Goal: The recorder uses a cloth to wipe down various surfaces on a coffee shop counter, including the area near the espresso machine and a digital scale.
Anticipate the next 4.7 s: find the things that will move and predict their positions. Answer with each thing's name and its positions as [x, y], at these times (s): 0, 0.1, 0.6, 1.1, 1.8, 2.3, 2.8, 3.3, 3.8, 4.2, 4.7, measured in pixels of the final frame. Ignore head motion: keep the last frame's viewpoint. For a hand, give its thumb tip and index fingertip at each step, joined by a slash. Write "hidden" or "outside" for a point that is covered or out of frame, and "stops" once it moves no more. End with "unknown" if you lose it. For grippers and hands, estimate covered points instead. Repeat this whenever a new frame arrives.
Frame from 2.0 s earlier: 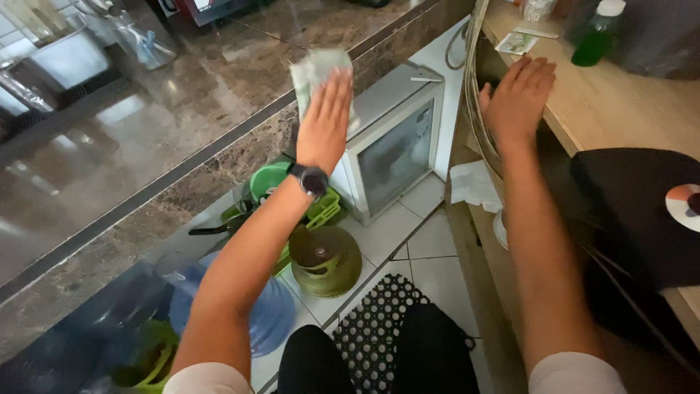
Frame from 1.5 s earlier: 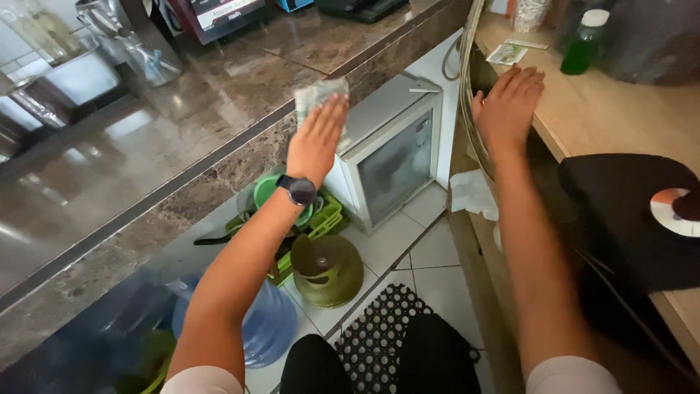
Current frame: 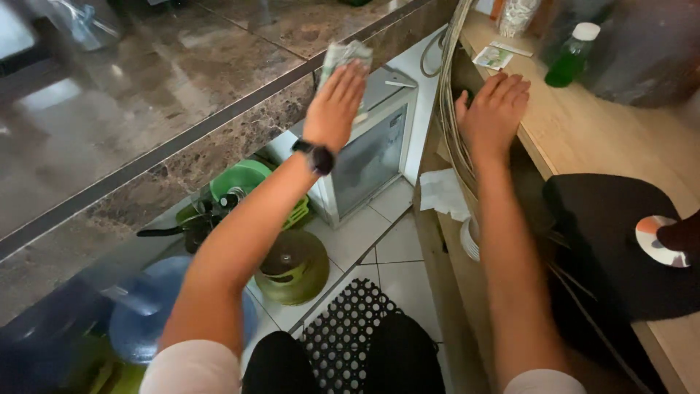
green and white striped cloth: [346, 68] [329, 90] [361, 58] [359, 57] [245, 120] [326, 63] [307, 48] [269, 64] [259, 65] [265, 59] [311, 46]
left hand: [355, 106]/[363, 76] [337, 130]/[350, 94] [368, 99]/[379, 66] [367, 95]/[379, 63] [270, 147]/[289, 96] [331, 89]/[287, 37] [257, 106]/[195, 91] [251, 105]/[198, 92] [244, 102]/[194, 92] stops
right hand: [467, 92]/[507, 75] [467, 95]/[506, 80] [468, 100]/[503, 83] [466, 99]/[501, 84] [466, 105]/[500, 89] [470, 111]/[514, 91] [293, 45]/[297, 33] [270, 67]/[246, 51] [273, 76]/[240, 62] [270, 72]/[250, 59] [303, 59]/[296, 38]

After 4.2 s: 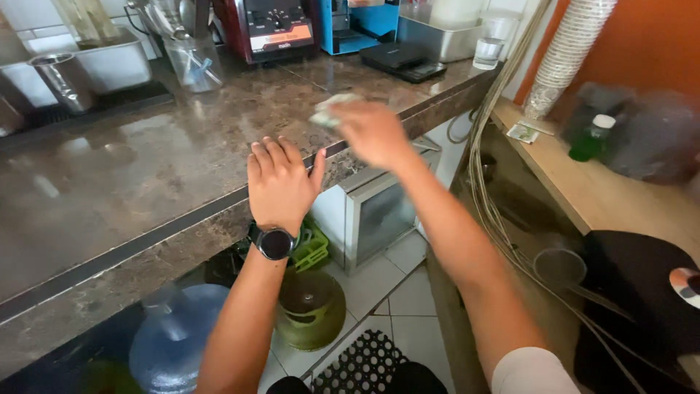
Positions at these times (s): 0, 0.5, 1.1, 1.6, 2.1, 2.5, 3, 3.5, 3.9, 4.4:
green and white striped cloth: [337, 114] [378, 105] [343, 124] [366, 116] [419, 90] [399, 108] [400, 116] [391, 130] [387, 125] [362, 114]
left hand: [322, 150]/[280, 140] [322, 149]/[280, 139] [318, 148]/[277, 138] [319, 148]/[279, 136] [311, 144]/[272, 137] [314, 143]/[282, 138] [312, 151]/[282, 144] [311, 155]/[277, 148] [302, 150]/[268, 142] [292, 154]/[255, 148]
right hand: [344, 126]/[327, 114] [373, 116]/[368, 98] [347, 147]/[332, 128] [362, 134]/[351, 109] [417, 94]/[422, 68] [388, 112]/[404, 88] [391, 129]/[401, 99] [372, 141]/[389, 115] [376, 138]/[384, 114] [355, 133]/[348, 115]

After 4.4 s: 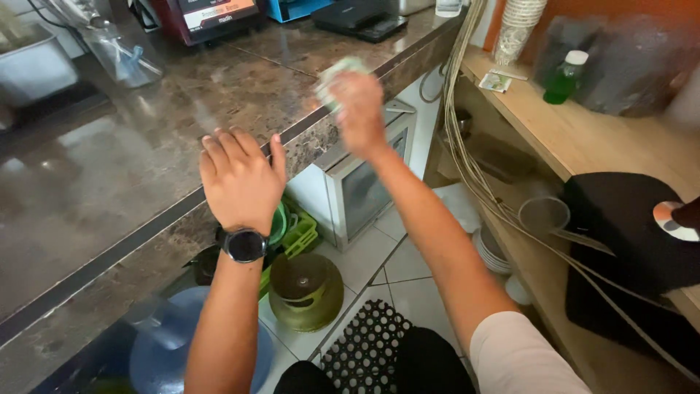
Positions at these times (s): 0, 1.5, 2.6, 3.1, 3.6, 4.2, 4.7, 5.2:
green and white striped cloth: [342, 84] [288, 108] [313, 70] [307, 101] outside outside outside outside
left hand: [271, 134]/[230, 131] [275, 140]/[239, 132] [246, 137]/[205, 115] outside unknown
right hand: [336, 106]/[327, 86] [286, 113]/[268, 101] [283, 89]/[278, 66] [273, 121]/[270, 110] outside outside outside outside

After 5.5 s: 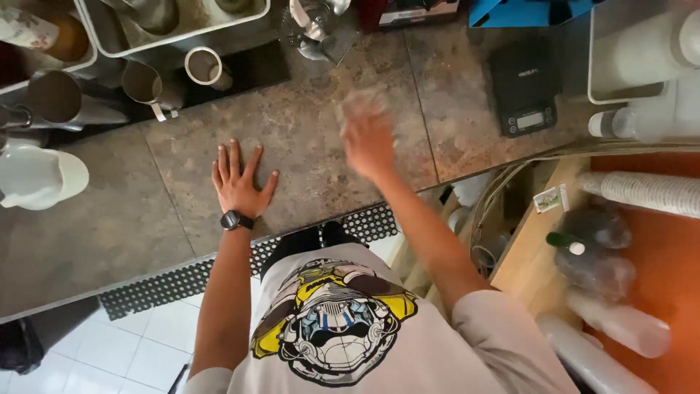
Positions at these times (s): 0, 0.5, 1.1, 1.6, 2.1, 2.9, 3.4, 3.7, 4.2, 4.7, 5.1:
green and white striped cloth: [365, 113] [425, 111] [418, 131] [289, 196] [278, 156] [207, 178] [353, 142] [240, 210] [323, 139] [381, 173] [235, 205]
left hand: [278, 174]/[261, 148] [272, 175]/[257, 151] [258, 180]/[247, 155] [208, 209]/[196, 185] [181, 209]/[164, 184] [178, 204]/[169, 182] [172, 205]/[164, 184] [171, 206]/[166, 184] [173, 205]/[165, 184] [173, 204]/[161, 182] [169, 201]/[168, 177]
right hand: [347, 132]/[344, 107] [401, 118]/[399, 102] [395, 132]/[404, 113] [286, 210]/[290, 205] [259, 171]/[271, 160] [200, 193]/[191, 177] [323, 145]/[331, 131] [240, 229]/[228, 210] [300, 143]/[308, 131] [367, 165]/[376, 154] [224, 228]/[212, 207]

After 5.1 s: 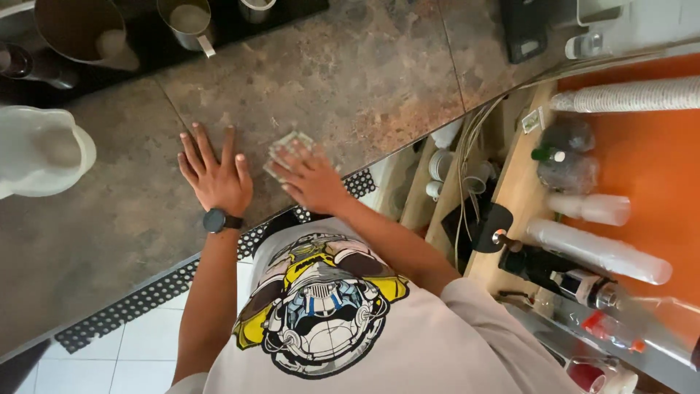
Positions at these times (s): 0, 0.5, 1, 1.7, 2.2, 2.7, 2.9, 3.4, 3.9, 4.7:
green and white striped cloth: [291, 158] [467, 89] [424, 101] [425, 104] [423, 74] [476, 25] [400, 106] [434, 44] [484, 71] [421, 102]
left hand: [242, 153]/[232, 127] [261, 152]/[248, 131] [272, 140]/[243, 126] [286, 131]/[263, 110] [294, 134]/[260, 110] [321, 119]/[294, 94] [320, 119]/[297, 94] [314, 120]/[291, 95] [303, 135]/[275, 109] [201, 187]/[176, 164]
right hand: [281, 185]/[268, 163] [449, 77]/[463, 66] [417, 119]/[417, 122] [422, 116]/[414, 105] [412, 89]/[410, 67] [446, 41]/[463, 17] [398, 125]/[386, 106] [415, 64]/[421, 32] [464, 78]/[475, 54] [397, 101]/[412, 83]

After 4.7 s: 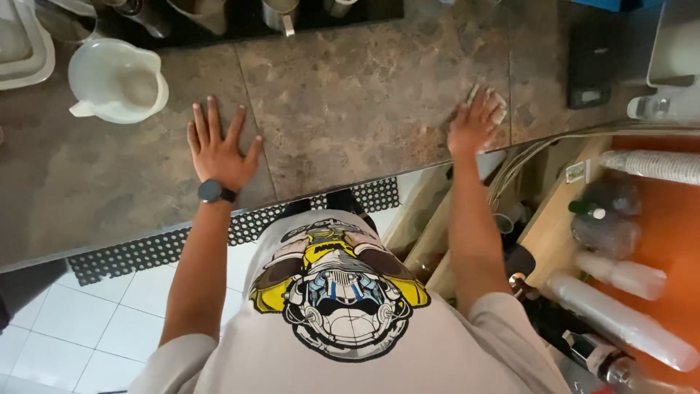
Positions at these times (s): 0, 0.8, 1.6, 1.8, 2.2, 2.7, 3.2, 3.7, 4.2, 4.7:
green and white striped cloth: [483, 111] [460, 114] [467, 116] [340, 122] [495, 125] [379, 133] [506, 106] [543, 107] [495, 124] [483, 77]
left hand: [260, 136]/[245, 107] [254, 135]/[236, 106] [260, 132]/[252, 103] [262, 130]/[253, 101] [262, 131]/[251, 103] [273, 129]/[261, 101] [372, 119]/[353, 91] [384, 108]/[368, 79] stops
right hand: [460, 104]/[479, 90] [439, 98]/[460, 83] [453, 104]/[470, 88] [330, 142]/[332, 123] [475, 131]/[486, 111] [361, 151]/[358, 127] [482, 92]/[503, 79] [516, 112]/[531, 92] [481, 130]/[486, 116] [486, 76]/[500, 52]

